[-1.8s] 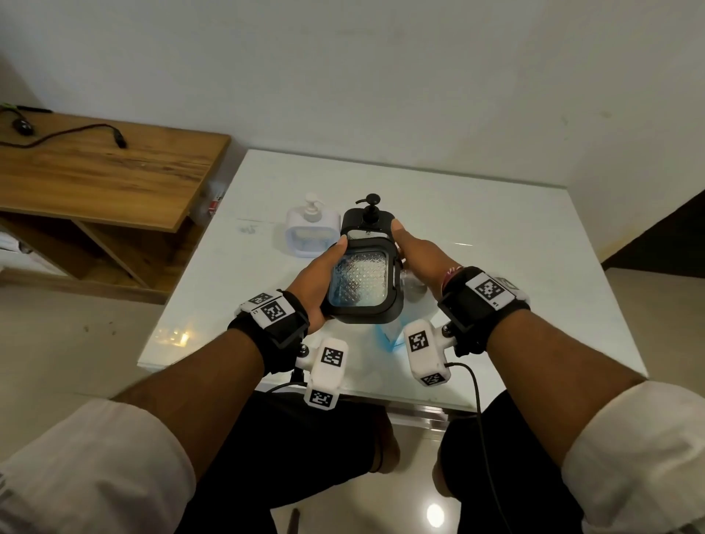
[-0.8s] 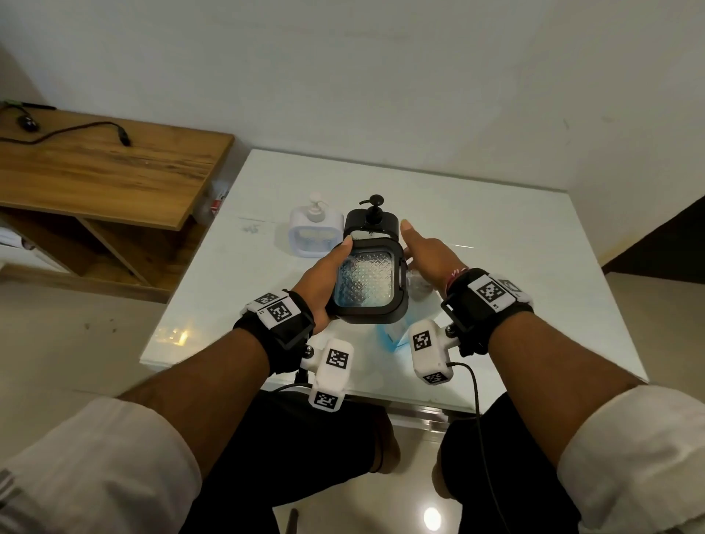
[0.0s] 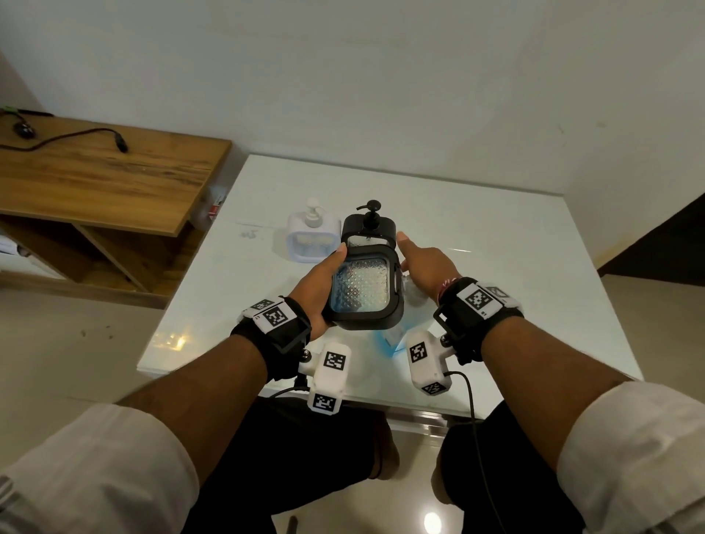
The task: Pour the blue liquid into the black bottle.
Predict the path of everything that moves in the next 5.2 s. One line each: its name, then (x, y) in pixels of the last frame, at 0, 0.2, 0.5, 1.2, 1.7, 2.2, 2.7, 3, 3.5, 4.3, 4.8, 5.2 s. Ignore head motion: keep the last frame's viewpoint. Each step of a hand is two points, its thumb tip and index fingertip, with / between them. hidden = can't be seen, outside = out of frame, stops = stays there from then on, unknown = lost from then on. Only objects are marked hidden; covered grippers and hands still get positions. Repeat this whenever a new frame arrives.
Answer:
left hand: (344, 247)/(372, 262) (342, 245)/(370, 262) (341, 248)/(370, 263) (339, 248)/(366, 261) (336, 249)/(365, 263) stops

